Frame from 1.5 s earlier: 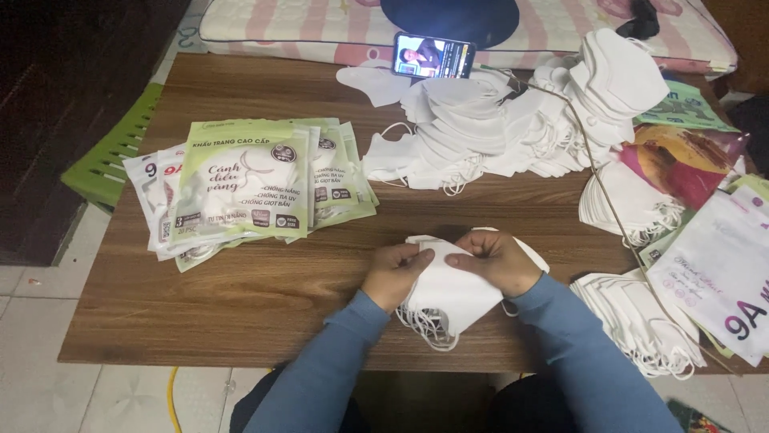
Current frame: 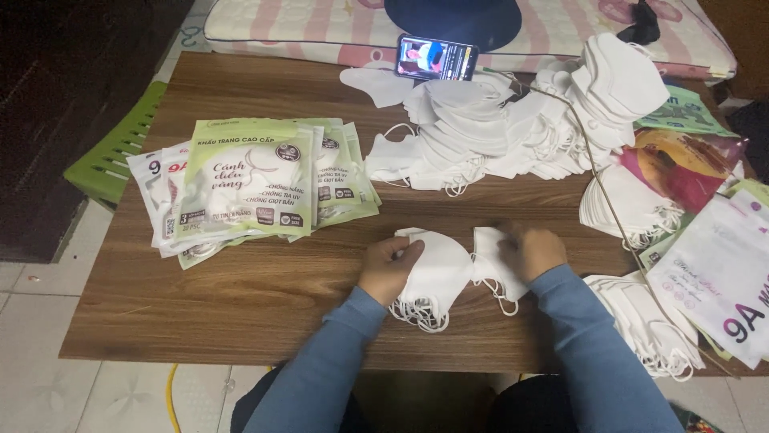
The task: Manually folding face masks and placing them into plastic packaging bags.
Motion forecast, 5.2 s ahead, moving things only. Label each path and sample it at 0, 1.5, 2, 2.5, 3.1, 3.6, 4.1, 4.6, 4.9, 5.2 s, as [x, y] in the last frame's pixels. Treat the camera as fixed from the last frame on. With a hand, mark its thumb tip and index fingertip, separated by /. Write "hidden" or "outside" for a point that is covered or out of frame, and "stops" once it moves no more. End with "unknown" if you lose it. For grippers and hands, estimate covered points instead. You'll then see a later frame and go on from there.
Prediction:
white face mask: [495, 260] [458, 285] hidden hidden hidden hidden hidden hidden hidden hidden
white face mask: hidden hidden [496, 259] [499, 261] [497, 260] [511, 255] [466, 285] [456, 279] hidden hidden
white face mask: hidden hidden hidden hidden hidden [484, 230] [484, 230] [491, 246] [494, 254] [495, 255]
left hand: [418, 244]/[418, 248] [428, 252]/[425, 254] [425, 244]/[417, 249] [425, 249]/[424, 253] [424, 249]/[421, 252] [421, 242]/[408, 244] [432, 248]/[419, 249] stops
right hand: [505, 248]/[505, 236] [449, 257]/[449, 253] [491, 249]/[496, 230] [492, 250]/[503, 224] [493, 250]/[500, 234] [512, 227]/[513, 217] [460, 254]/[460, 247] [466, 241]/[463, 239] [497, 246]/[506, 228] [497, 250]/[507, 230]

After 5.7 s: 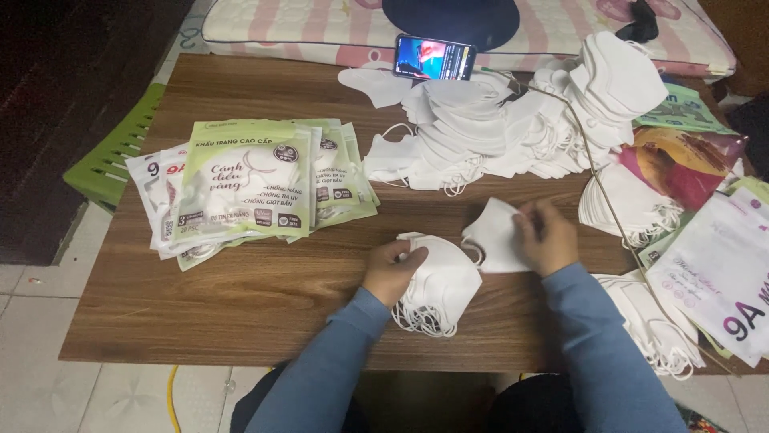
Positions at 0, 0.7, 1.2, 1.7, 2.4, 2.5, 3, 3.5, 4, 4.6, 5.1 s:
stack of white face masks: [437, 280] [440, 288] [445, 285] [417, 251] [423, 259] [426, 264] [429, 271] [423, 267] [436, 275] stops
small stack of white face masks: hidden hidden hidden hidden [482, 245] [492, 244] [497, 249] [499, 249] stops
white face mask: [500, 237] [464, 280] [456, 280] hidden hidden hidden hidden hidden hidden hidden hidden
left hand: [424, 249]/[415, 250] [432, 249]/[418, 249] [432, 252]/[416, 250] [387, 222]/[382, 215] [396, 236]/[408, 222] [398, 239]/[410, 226] [413, 255]/[424, 246] [417, 253]/[420, 244] [430, 247]/[423, 247] [422, 245]/[416, 246] [421, 246]/[414, 247]
right hand: [518, 218]/[523, 216] [466, 247]/[465, 246] [460, 248]/[458, 247] [452, 248]/[452, 238] [490, 260]/[479, 244] [503, 258]/[490, 242] [503, 244]/[514, 212] [517, 229]/[521, 217] [457, 259]/[455, 251] [491, 245]/[515, 211] [501, 242]/[514, 219]

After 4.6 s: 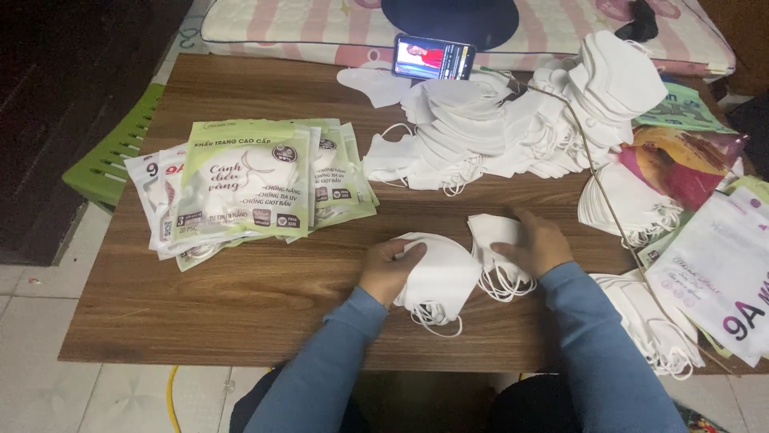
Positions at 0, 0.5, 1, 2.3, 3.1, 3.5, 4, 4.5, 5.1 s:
left hand: [422, 244]/[416, 245] [421, 245]/[414, 247] [407, 238]/[403, 240] [418, 244]/[417, 247] [416, 235]/[407, 239] [420, 244]/[420, 247] stops
right hand: [491, 245]/[515, 210] [501, 242]/[514, 219] [527, 215]/[533, 208] [492, 247]/[506, 216] [517, 224]/[520, 216] [466, 253]/[467, 247] [457, 252]/[457, 244] [489, 247]/[505, 214] [490, 248]/[501, 222]

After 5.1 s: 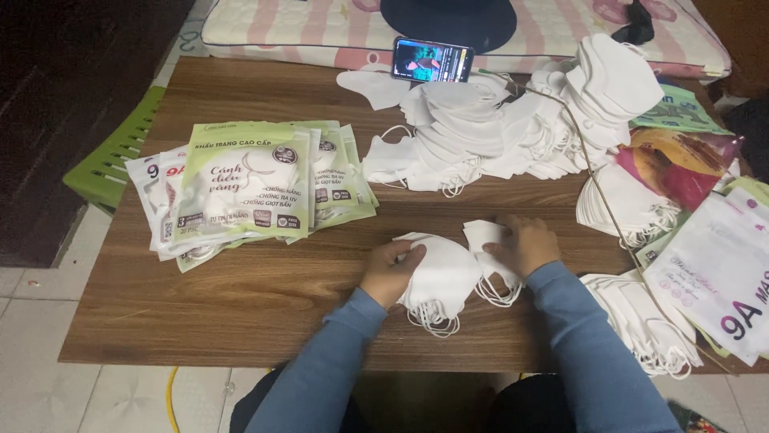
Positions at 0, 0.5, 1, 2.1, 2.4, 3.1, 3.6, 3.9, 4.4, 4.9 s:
white face mask: hidden hidden [506, 251] [449, 282] hidden hidden hidden hidden hidden hidden
white face mask: hidden hidden hidden hidden hidden hidden [502, 241] [493, 251] [456, 274] [445, 270]
white face mask: hidden hidden hidden hidden hidden hidden hidden hidden [492, 225] [491, 252]
right hand: [490, 247]/[501, 221] [488, 246]/[499, 231] [508, 238]/[515, 224] [447, 268]/[449, 245] [495, 239]/[506, 223] [498, 246]/[502, 230] [521, 218]/[522, 209] [506, 230]/[505, 218] [459, 250]/[456, 245] [490, 234]/[494, 225]

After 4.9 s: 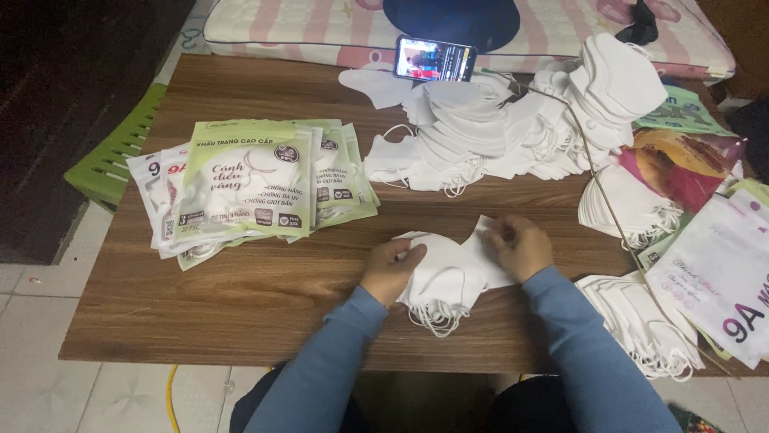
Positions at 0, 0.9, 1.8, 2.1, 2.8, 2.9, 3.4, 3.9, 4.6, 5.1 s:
stack of white face masks: [440, 278] [439, 279] [435, 278] [449, 289] [429, 263] [427, 264] [444, 265] [457, 269] [448, 309] [428, 283]
white face mask: [491, 253] [496, 258] [512, 288] [467, 285] hidden hidden hidden hidden hidden hidden
left hand: [423, 244]/[413, 247] [422, 245]/[414, 246] [418, 246]/[406, 244] [427, 250]/[424, 252] [405, 233]/[396, 234] [404, 232]/[395, 232] [405, 219]/[426, 228] [429, 232]/[433, 232] [461, 312]/[447, 250] [403, 247]/[404, 255]
right hand: [491, 235]/[494, 226] [490, 250]/[499, 239] [506, 256]/[503, 253] [457, 270]/[465, 269] [475, 261]/[465, 215] [458, 284]/[460, 218] [473, 268]/[461, 250] [458, 277]/[466, 253] [454, 317]/[448, 294] [483, 263]/[474, 239]

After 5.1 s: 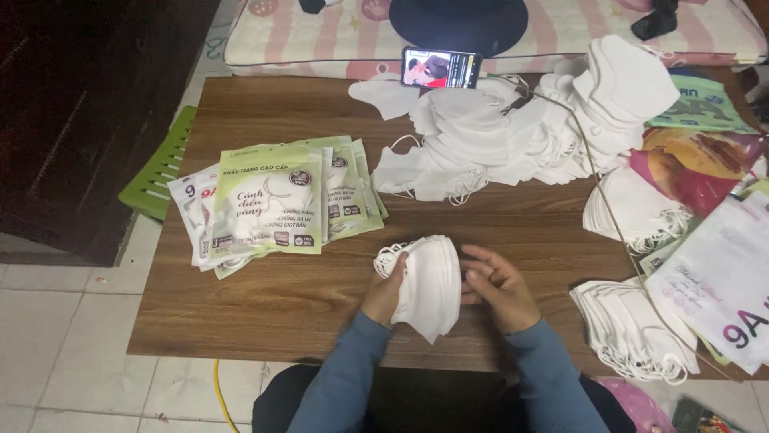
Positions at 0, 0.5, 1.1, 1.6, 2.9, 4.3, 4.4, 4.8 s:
stack of white face masks: [427, 286] [430, 291] [431, 295] [431, 291] [435, 294] stops
left hand: [402, 255]/[406, 259] [410, 250]/[416, 267] [413, 257]/[419, 272] [414, 256]/[421, 269] [414, 260]/[422, 269] stops
right hand: [470, 273]/[466, 248] [463, 278]/[463, 247] [450, 291]/[451, 267] [462, 283]/[452, 273] [465, 279]/[460, 266] [465, 276]/[457, 267] [463, 276]/[457, 266] [468, 268]/[455, 258]

